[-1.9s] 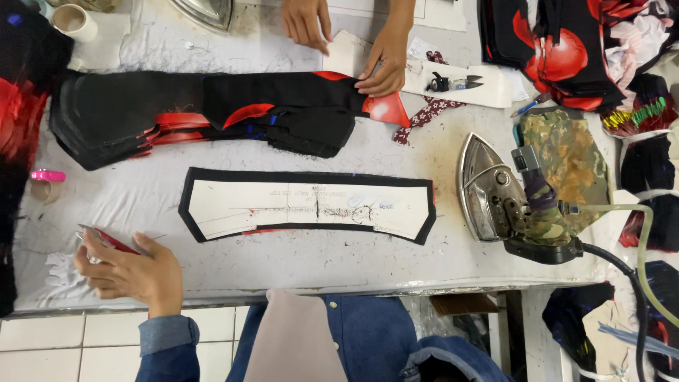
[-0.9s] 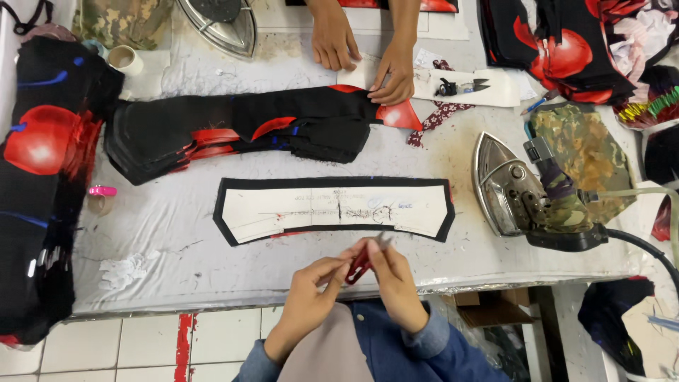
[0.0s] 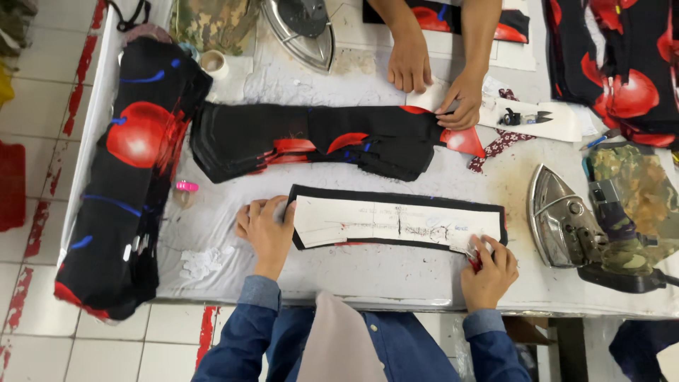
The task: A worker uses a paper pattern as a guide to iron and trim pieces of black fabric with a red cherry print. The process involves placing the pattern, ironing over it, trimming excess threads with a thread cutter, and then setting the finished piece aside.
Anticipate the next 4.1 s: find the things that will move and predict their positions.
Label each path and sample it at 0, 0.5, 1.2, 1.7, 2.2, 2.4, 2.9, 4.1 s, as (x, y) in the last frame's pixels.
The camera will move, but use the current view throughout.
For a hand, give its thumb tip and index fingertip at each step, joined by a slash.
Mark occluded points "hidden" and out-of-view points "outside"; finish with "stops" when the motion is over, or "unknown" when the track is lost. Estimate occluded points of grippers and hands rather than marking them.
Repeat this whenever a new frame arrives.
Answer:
red thread snips: (474, 262) (555, 287) (503, 259) (493, 244) (464, 254) (463, 246) (461, 240) (356, 250)
white paper collar pattern: (397, 222) (413, 215) (411, 213) (399, 215) stops
black cherry-print fabric piece: (398, 198) (415, 195) (414, 193) (400, 195) stops
left hand: (293, 211)/(284, 206) (400, 244)/(407, 237) (446, 268)/(448, 233) (445, 265)/(450, 231) (446, 262)/(458, 234) (445, 263)/(459, 236) (445, 261)/(459, 235) (342, 248)/(352, 235)
right hand: (477, 270)/(477, 245) (549, 286)/(534, 275) (480, 268)/(485, 265) (471, 254)/(478, 249) (460, 264)/(438, 277) (459, 259)/(439, 273) (456, 253)/(442, 270) (356, 260)/(345, 286)

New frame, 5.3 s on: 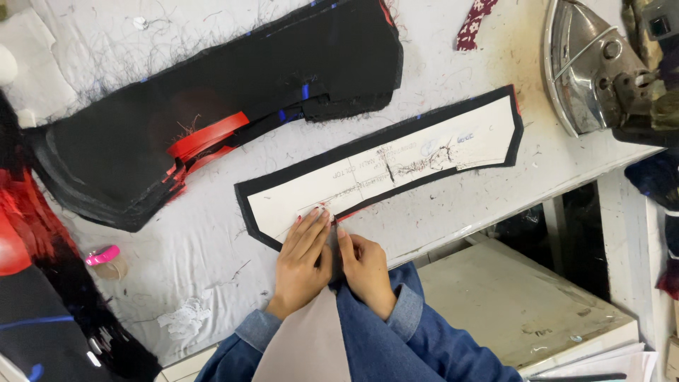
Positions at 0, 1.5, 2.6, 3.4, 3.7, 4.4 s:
red thread snips: (338, 236) (219, 281) stops
steam iron with camouflage-wrapped handle: (615, 74) (615, 74) (562, 134) (497, 171) (521, 168) (440, 190)
left hand: (323, 244)/(332, 227) (440, 192)/(429, 172) (436, 174)/(418, 166) (396, 195)/(371, 180) (389, 195)/(371, 181) (350, 220)/(333, 218)
right hand: (342, 235)/(341, 261) (449, 178)/(448, 178) (624, 164)/(594, 136) (494, 199)/(503, 167) (516, 193)/(520, 162) (439, 235)/(434, 200)

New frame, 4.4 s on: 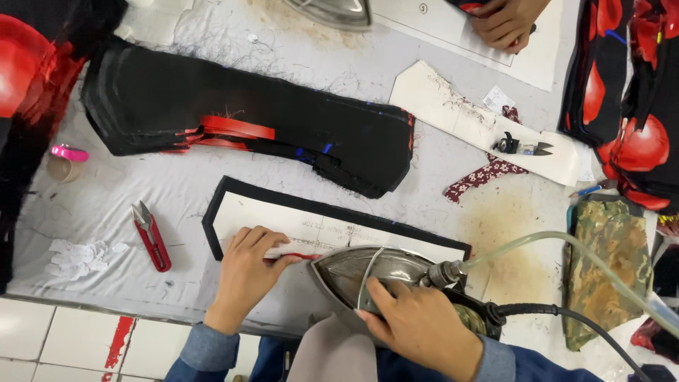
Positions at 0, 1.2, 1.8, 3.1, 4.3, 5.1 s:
white paper collar pattern: (342, 236) (342, 236) (342, 236) (347, 236) (325, 291) (325, 291)
black cherry-print fabric piece: (342, 214) (342, 214) (342, 214) (354, 211) (353, 242) (237, 110)
steam iron with camouflage-wrapped handle: (384, 286) (327, 257) (468, 294) (533, 274) stops
left hand: (299, 263)/(287, 252) (206, 237)/(225, 239) (284, 255)/(246, 228) (248, 261)/(222, 226) (247, 209)/(236, 207) (111, 194)/(112, 180)
right hand: (362, 320)/(375, 289) (279, 284)/(302, 258) (478, 310)/(484, 298) (358, 243)/(377, 223) (438, 268)/(443, 261) (257, 134)/(258, 117)

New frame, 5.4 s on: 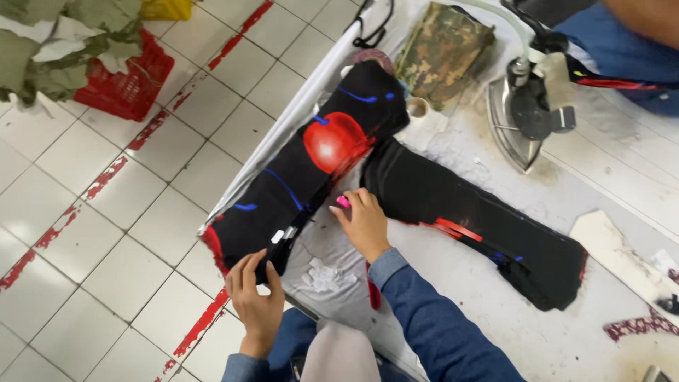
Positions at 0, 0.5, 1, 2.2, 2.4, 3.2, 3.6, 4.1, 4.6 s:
black cherry-print fabric piece: (306, 170) (309, 178) (307, 176) (337, 293) (338, 292) (335, 297) (336, 301) (339, 304) (336, 312)
left hand: (274, 270)/(267, 259) (250, 256)/(254, 254) (247, 254)/(239, 242) (348, 344)/(354, 336) (350, 342)/(336, 346) (363, 344)/(360, 349) (362, 363)/(371, 358) (367, 351)/(342, 365) (365, 371)/outside
right hand: (335, 215)/(346, 202) (295, 234)/(297, 239) (290, 226)/(298, 228) (357, 349)/(352, 344) (366, 348)/(363, 345) (377, 332)/(371, 337) (395, 323)/(385, 330) (381, 345)/(374, 343) (377, 373)/(372, 362)

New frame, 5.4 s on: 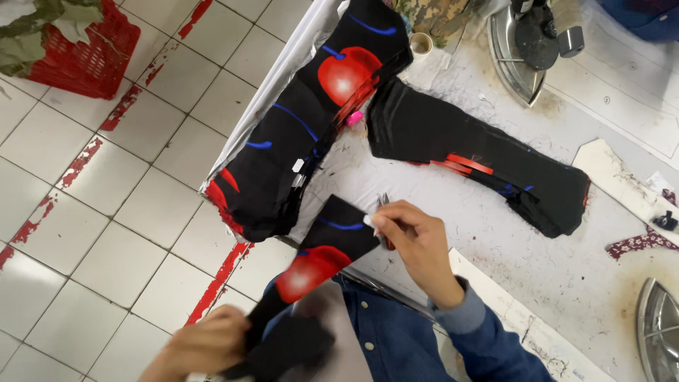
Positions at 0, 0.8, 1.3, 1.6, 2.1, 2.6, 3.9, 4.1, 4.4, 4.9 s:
black cherry-print fabric piece: (302, 281) (332, 258) (475, 306) (556, 333) (558, 268) (516, 273) (524, 267) (526, 268) (534, 249) (534, 249)
left hand: (245, 357)/(231, 363) (325, 261)/(314, 272) (488, 297)/(465, 303) (550, 335)/(536, 337) (443, 240)/(477, 235) (450, 221)/(434, 216) (450, 230)/(433, 206) (445, 230)/(431, 205) (435, 236)/(427, 215) (444, 249)/(428, 217)
right hand: (374, 225)/(371, 233) (515, 282)/(522, 279) (492, 288)/(499, 287) (604, 339)/(601, 332) (669, 378)/(660, 349) (609, 319)/(609, 332) (600, 323)/(609, 306) (618, 344)/(633, 341) (609, 359)/(624, 350) (622, 358)/(631, 354)

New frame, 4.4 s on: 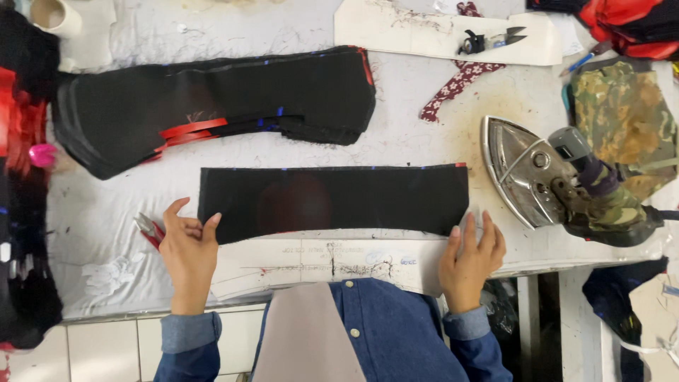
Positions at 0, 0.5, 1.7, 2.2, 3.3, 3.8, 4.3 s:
white paper collar pattern: (329, 261) (329, 261) (337, 197) (341, 197) (340, 194) (332, 196) (333, 196)
left hand: (217, 223)/(189, 208) (229, 233)/(187, 213) (232, 210)/(217, 219) (235, 212)/(219, 219) (240, 207)/(204, 230) (231, 212)/(200, 228) (226, 209)/(202, 225)
right hand: (458, 238)/(471, 219) (470, 230)/(487, 215) (455, 190)/(466, 185) (459, 191)/(466, 184) (453, 237)/(453, 217) (447, 235)/(446, 218) (446, 236)/(445, 219)

